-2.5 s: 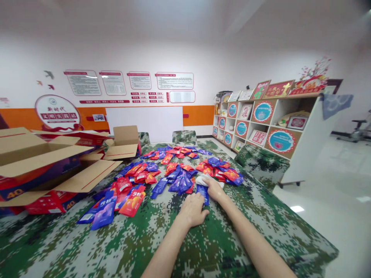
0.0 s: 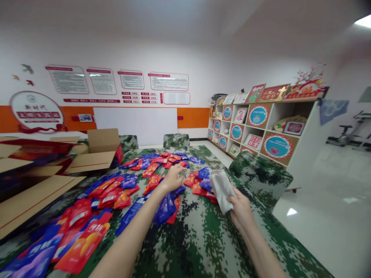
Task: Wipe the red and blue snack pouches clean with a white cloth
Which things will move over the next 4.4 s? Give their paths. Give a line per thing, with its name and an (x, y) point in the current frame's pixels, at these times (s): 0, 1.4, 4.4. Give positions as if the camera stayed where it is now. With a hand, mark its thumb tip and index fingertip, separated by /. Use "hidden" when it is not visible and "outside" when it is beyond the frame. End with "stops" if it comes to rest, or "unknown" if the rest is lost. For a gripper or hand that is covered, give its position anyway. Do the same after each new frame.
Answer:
white cloth: (222, 190) (203, 210) hidden
blue snack pouch: hidden (146, 203) (181, 238)
left hand: (182, 176)/(188, 171) (145, 216)/(152, 212) outside/(188, 248)
right hand: (228, 199)/(223, 182) (211, 220)/(207, 200) unknown

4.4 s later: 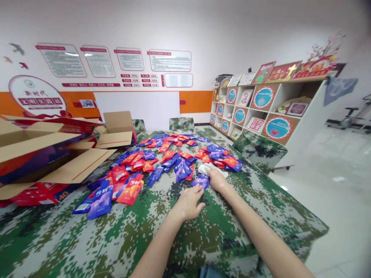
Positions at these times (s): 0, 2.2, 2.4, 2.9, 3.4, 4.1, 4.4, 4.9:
white cloth: hidden (204, 169) (203, 168) (202, 180) (204, 167) (211, 164) stops
blue snack pouch: (201, 184) (202, 181) (202, 182) (204, 176) (202, 180) (206, 173) (206, 173) (151, 159)
left hand: (205, 205)/(206, 189) (210, 203)/(208, 186) (210, 203)/(208, 186) (209, 203)/(208, 193) (210, 203)/(208, 187) (211, 187)/(209, 176) (204, 186)/(206, 183) (149, 161)/(155, 152)

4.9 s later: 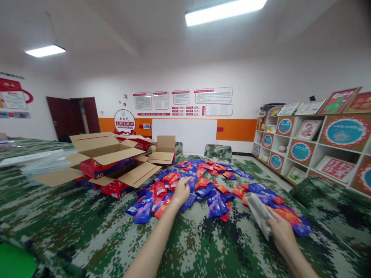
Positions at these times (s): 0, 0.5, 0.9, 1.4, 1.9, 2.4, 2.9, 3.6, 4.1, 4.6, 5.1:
white cloth: (259, 212) (257, 213) (255, 212) (255, 213) (257, 214) (262, 213) (274, 226) (243, 224) (242, 221) (243, 212) (240, 229)
blue snack pouch: (189, 184) (177, 177) hidden hidden hidden hidden hidden hidden hidden hidden hidden
blue snack pouch: (188, 202) (188, 202) (188, 202) (193, 198) (188, 199) (221, 217) (244, 230) (242, 238) (240, 237) (242, 233) (242, 232)
left hand: (187, 185)/(193, 178) (178, 178)/(180, 176) (176, 182)/(178, 181) (197, 202)/(194, 190) (189, 204)/(191, 204) (215, 215)/(217, 222) (240, 229)/(242, 237) (249, 274)/(251, 251) (248, 273)/(250, 249) (249, 274)/(249, 249) (249, 273)/(250, 252)
right hand: (269, 220)/(264, 205) (268, 221)/(260, 204) (265, 222)/(258, 205) (266, 221)/(257, 204) (267, 223)/(260, 205) (270, 222)/(265, 205) (284, 235)/(277, 217) (263, 245)/(246, 222) (247, 236)/(237, 221) (256, 229)/(241, 212) (247, 243)/(235, 227)

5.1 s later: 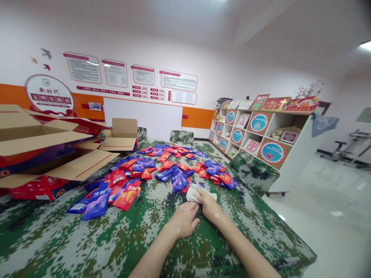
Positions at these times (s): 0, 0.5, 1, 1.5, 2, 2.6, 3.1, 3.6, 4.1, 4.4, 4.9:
white cloth: (196, 194) (206, 187) (215, 180) (217, 179) (221, 179) (214, 181) (200, 189) (201, 181) (197, 191) (199, 185) (199, 180)
blue snack pouch: (197, 196) (197, 195) (198, 197) (197, 197) (203, 169) (201, 189) (199, 191) (197, 192) (197, 194) (197, 195) (199, 193)
left hand: (200, 221)/(201, 207) (200, 221)/(201, 206) (203, 201)/(203, 185) (201, 196)/(203, 186) (202, 172)/(206, 172) (201, 207)/(205, 199) (200, 212)/(203, 200) (199, 213)/(201, 198) (199, 213)/(201, 203) (199, 213)/(202, 199) (207, 206)/(200, 192)

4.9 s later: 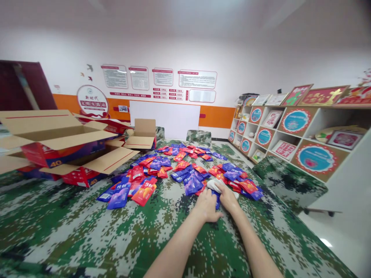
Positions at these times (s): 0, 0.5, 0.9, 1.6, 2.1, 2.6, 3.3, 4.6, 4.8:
white cloth: (216, 185) (226, 185) (226, 187) (224, 188) (224, 187) (223, 187) (221, 187) (230, 185) (230, 186)
blue snack pouch: (215, 199) (217, 193) (213, 188) (142, 167) (145, 174) stops
blue snack pouch: hidden hidden hidden hidden hidden hidden (193, 185) (218, 196) (218, 197)
left hand: (224, 216)/(216, 199) (217, 206)/(216, 200) (208, 199)/(211, 198) (140, 169)/(143, 170) (137, 175)/(136, 172) (176, 178)/(178, 172) (190, 196)/(193, 189) (219, 203)/(217, 195) (219, 202)/(218, 194)
right hand: (223, 195)/(215, 183) (233, 192)/(229, 178) (233, 191)/(230, 180) (232, 192)/(227, 180) (231, 192)/(226, 180) (230, 192)/(224, 180) (227, 191)/(222, 180) (236, 190)/(233, 178) (235, 189)/(232, 178)

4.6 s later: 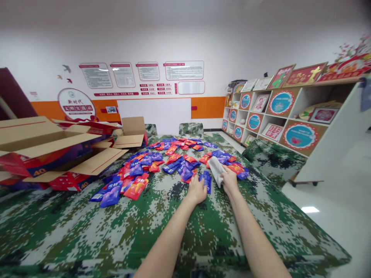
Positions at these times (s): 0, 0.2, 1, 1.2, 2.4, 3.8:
white cloth: (216, 170) (216, 171) (203, 181) (204, 172) (202, 173) (221, 171)
blue snack pouch: (206, 181) (205, 182) (201, 182) (200, 182) (200, 184) (200, 174)
left hand: (207, 187)/(205, 181) (206, 186)/(205, 180) (207, 205)/(210, 191) (206, 205)/(209, 190) (207, 205)/(208, 190) (197, 179)/(203, 177)
right hand: (221, 173)/(219, 163) (220, 172)/(218, 163) (205, 191)/(199, 182) (204, 181)/(200, 175) (206, 181)/(200, 174) (225, 175)/(224, 165)

